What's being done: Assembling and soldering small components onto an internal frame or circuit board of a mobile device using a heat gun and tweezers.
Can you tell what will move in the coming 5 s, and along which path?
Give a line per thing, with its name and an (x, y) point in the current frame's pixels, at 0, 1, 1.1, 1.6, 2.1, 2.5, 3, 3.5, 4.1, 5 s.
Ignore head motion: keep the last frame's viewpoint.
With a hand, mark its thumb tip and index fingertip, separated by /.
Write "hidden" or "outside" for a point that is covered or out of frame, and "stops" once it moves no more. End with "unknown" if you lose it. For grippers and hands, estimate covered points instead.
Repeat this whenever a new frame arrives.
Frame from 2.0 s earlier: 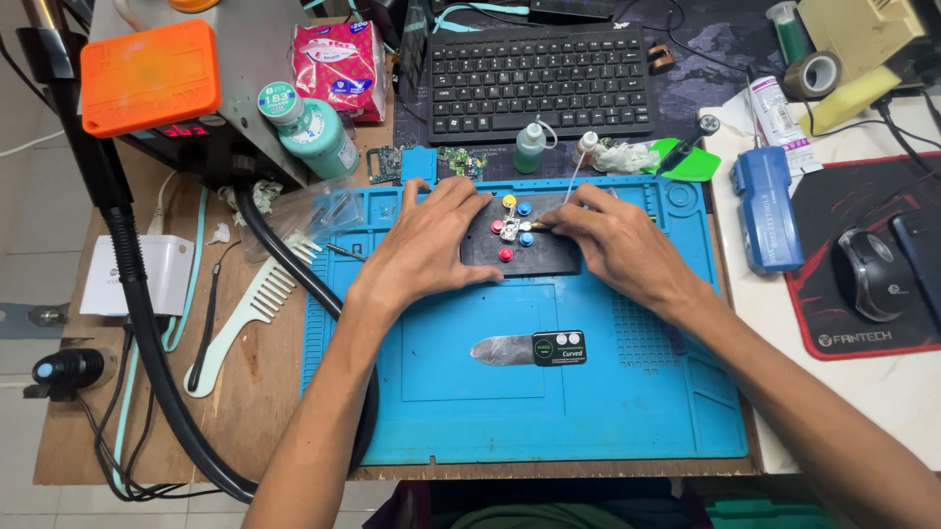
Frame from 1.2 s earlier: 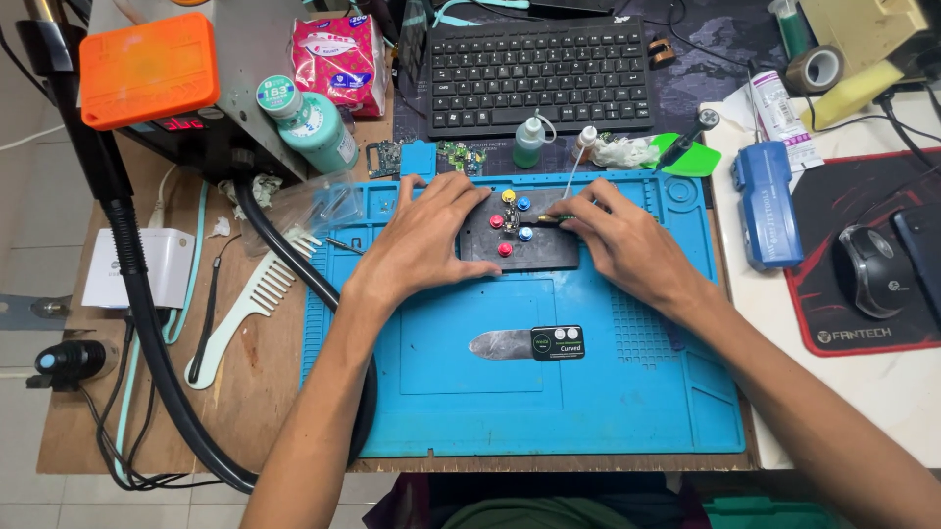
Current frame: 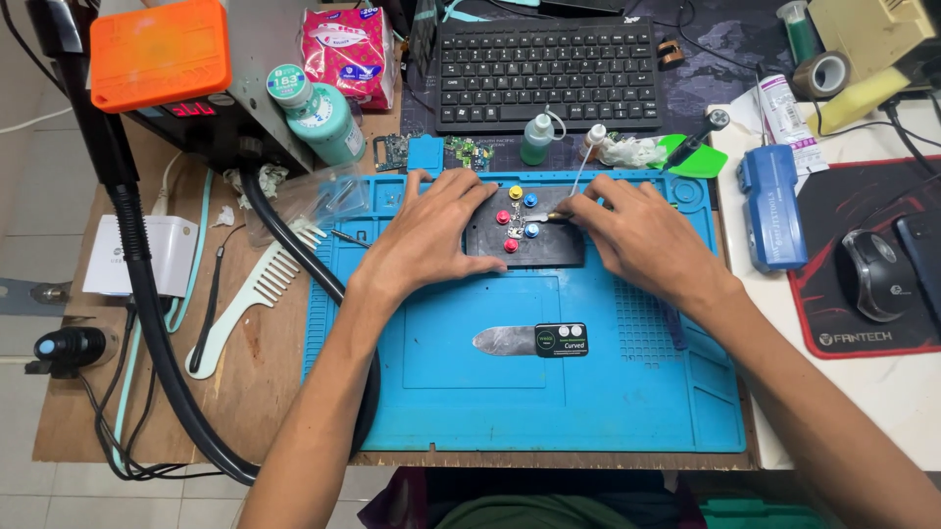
small circuit board: (516, 225) (516, 225) (516, 225) (546, 235) (542, 227) (543, 231) (543, 227) (544, 224) (584, 272) (584, 272)
thin tool with green and gold handle: (559, 216) (602, 230) (604, 236) (612, 250) (605, 236) (622, 257) (651, 254) (652, 259) (667, 260) (667, 234)
left hand: (502, 272)/(493, 193) (504, 271)/(497, 174) (502, 273)/(501, 166) (499, 270)/(516, 172) (497, 260)/(516, 163) (539, 260)/(550, 203) (536, 239)/(542, 202) (533, 238)/(534, 195) (552, 283)/(567, 217) (526, 256)/(534, 181)
right hand: (585, 220)/(577, 219) (650, 263)/(592, 205) (652, 264)/(595, 210) (609, 273)/(566, 243) (605, 248)/(551, 225) (650, 275)/(605, 222) (676, 274)/(643, 212) (673, 274)/(640, 216) (685, 270)/(657, 211) (665, 245)/(661, 221)

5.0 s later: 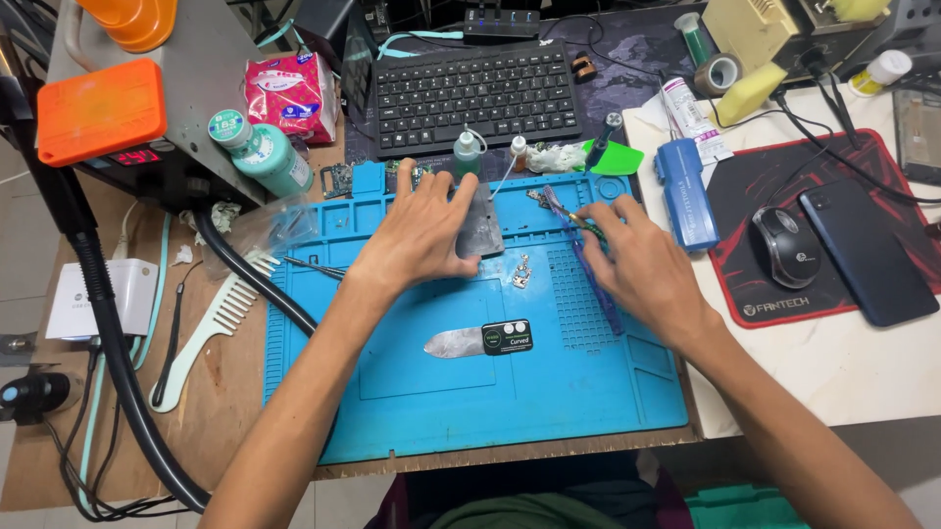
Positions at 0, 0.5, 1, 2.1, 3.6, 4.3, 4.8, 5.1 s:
black board holder with colored knobs: (453, 223) (446, 224) (446, 224) (446, 224) (447, 224) (441, 199) stops
small squeeze bottle of green liquid: (466, 156) (466, 156) (476, 149) (570, 228) (574, 238) (585, 225) (566, 242) (575, 285)
thin tool with green and gold handle: (588, 226) (582, 213) (572, 216) stops
left hand: (472, 262)/(468, 191) (459, 153)/(452, 146) (475, 128)/(482, 127) (545, 201)/(552, 207) (451, 269)/(444, 199) (504, 274)/(516, 186) (511, 293)/(516, 250) (504, 283)/(498, 267)
right hand: (589, 236)/(582, 215) (586, 228)/(584, 199) (562, 242)/(552, 220) (558, 248)/(567, 209) (559, 258)/(564, 217) (569, 240)/(577, 200) (559, 266)/(566, 218) (566, 301)/(572, 262)

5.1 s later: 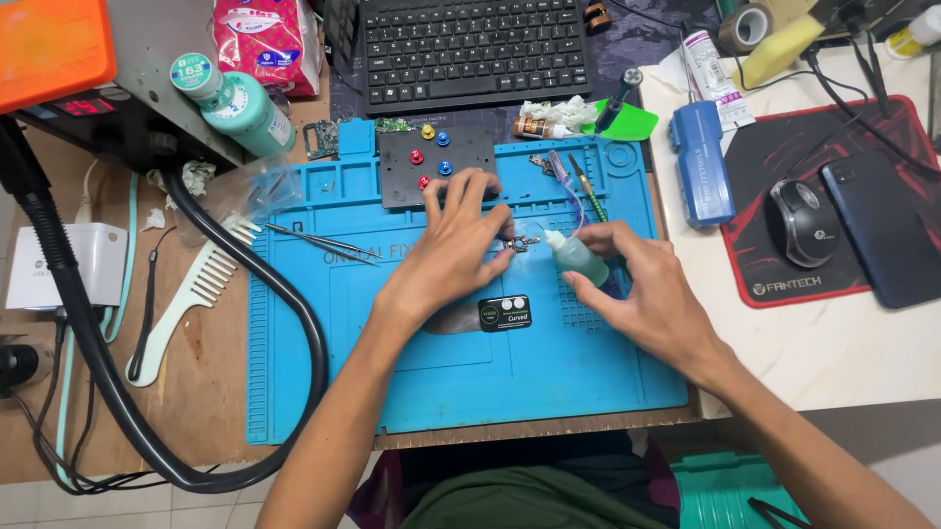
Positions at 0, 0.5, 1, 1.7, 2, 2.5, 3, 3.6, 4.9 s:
small squeeze bottle of green liquid: (578, 260) (575, 269) (572, 266) (569, 262) (581, 261) (595, 271) (592, 270) (580, 274) (575, 265)
right hand: (569, 278)/(577, 237) (560, 280)/(564, 247) (558, 278)/(561, 245) (549, 273)/(557, 241) (564, 273)/(571, 240) (579, 281)/(586, 249) (577, 281)/(585, 248) (566, 285)/(571, 254) (559, 276)/(565, 245)

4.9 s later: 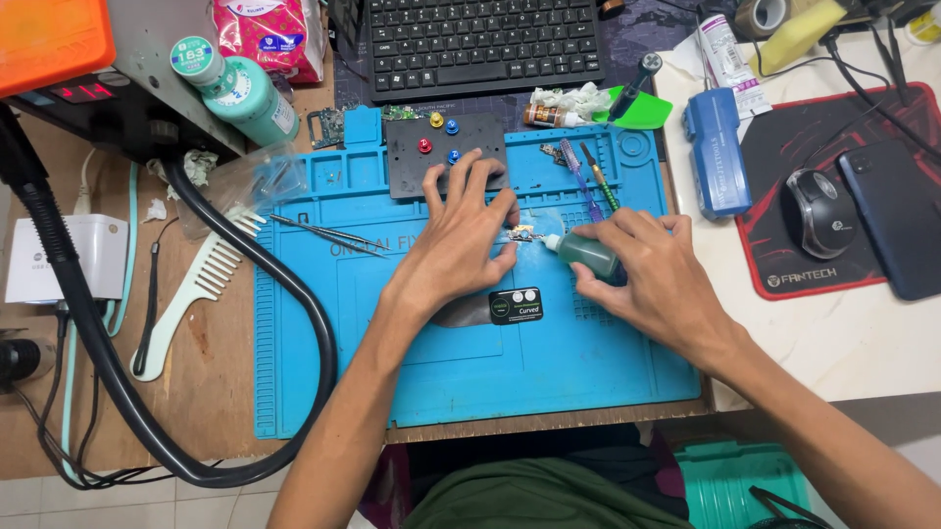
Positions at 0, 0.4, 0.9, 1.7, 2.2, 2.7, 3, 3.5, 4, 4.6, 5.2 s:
small circuit board: (523, 232) (522, 230) (517, 231) (522, 232) (524, 232) (526, 234) (524, 231) (531, 234) (529, 213) (517, 164) (501, 160)
small squeeze bottle of green liquid: (588, 256) (582, 245) (568, 249) (590, 254) (599, 259) (567, 187) (540, 158) stops
purple toothbrush: (587, 197) (587, 197) (587, 197) (587, 197) (587, 197) (587, 197) (587, 197) (587, 197) (607, 210) (606, 192) (568, 168)
left hand: (505, 251)/(505, 231) (503, 246)/(504, 230) (501, 243)/(500, 226) (508, 243)/(510, 228) (507, 240)/(507, 229) (509, 243)/(504, 230) (507, 241)/(505, 227) (513, 242)/(511, 232) (526, 213)/(527, 206) (514, 177)/(524, 148) (501, 174)/(507, 155)
right hand: (572, 267)/(578, 235) (564, 255)/(571, 224) (553, 259)/(557, 230) (573, 265)/(580, 234) (583, 271)/(590, 238) (558, 207)/(560, 159) (538, 179)/(546, 138) (605, 132)/(606, 107) (591, 194)/(599, 184) (596, 210)/(604, 173) (574, 189)/(556, 165)

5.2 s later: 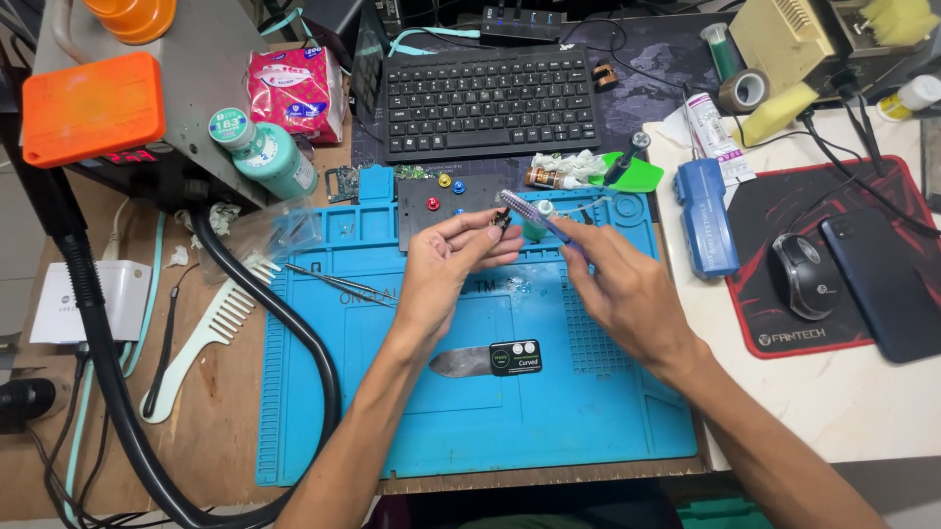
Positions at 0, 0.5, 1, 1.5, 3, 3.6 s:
small circuit board: (501, 219) (498, 214) (492, 207) (485, 198) stops
purple toothbrush: (562, 235) (541, 255) (538, 256) (534, 248) (531, 252) (534, 245)
left hand: (501, 232)/(507, 213) (489, 232)/(499, 210) (479, 219)/(495, 199) (471, 212)/(489, 196) stops
right hand: (569, 248)/(552, 225) (548, 264)/(528, 248) (543, 271)/(524, 253) (542, 262)/(525, 244) (536, 267)/(517, 249) (538, 266)/(526, 228)

